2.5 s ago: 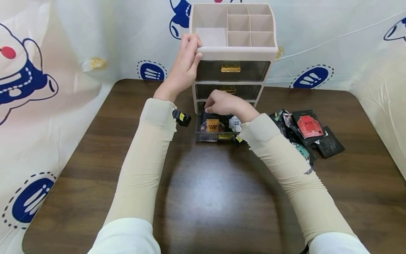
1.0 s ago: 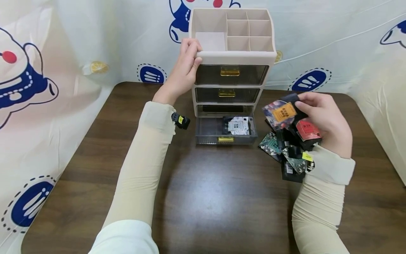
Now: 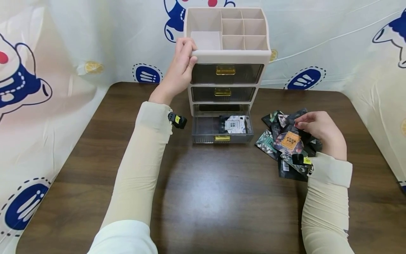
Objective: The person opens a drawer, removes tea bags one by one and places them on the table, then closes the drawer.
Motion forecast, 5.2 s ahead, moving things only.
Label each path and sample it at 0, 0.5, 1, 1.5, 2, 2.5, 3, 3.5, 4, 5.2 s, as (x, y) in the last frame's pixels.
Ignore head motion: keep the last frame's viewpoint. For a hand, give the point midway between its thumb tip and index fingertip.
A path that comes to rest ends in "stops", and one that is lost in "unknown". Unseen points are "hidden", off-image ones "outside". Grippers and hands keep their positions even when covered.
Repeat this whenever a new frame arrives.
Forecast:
black and white tea bag: (233, 124) (233, 124) (233, 124) (233, 124) (233, 127) (234, 126) (234, 127) (239, 118) (260, 114) (302, 124)
right hand: (293, 123) (275, 109) (233, 106) (220, 115) (220, 118) (222, 115) (224, 120) (231, 106) (262, 101) (314, 113)

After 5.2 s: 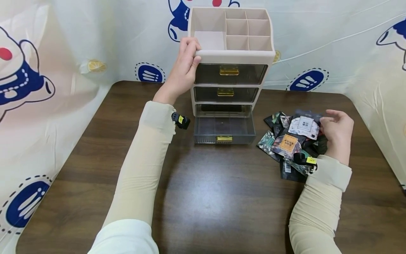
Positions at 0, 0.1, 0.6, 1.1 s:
right hand: (317, 115) (317, 112) (251, 122) unknown

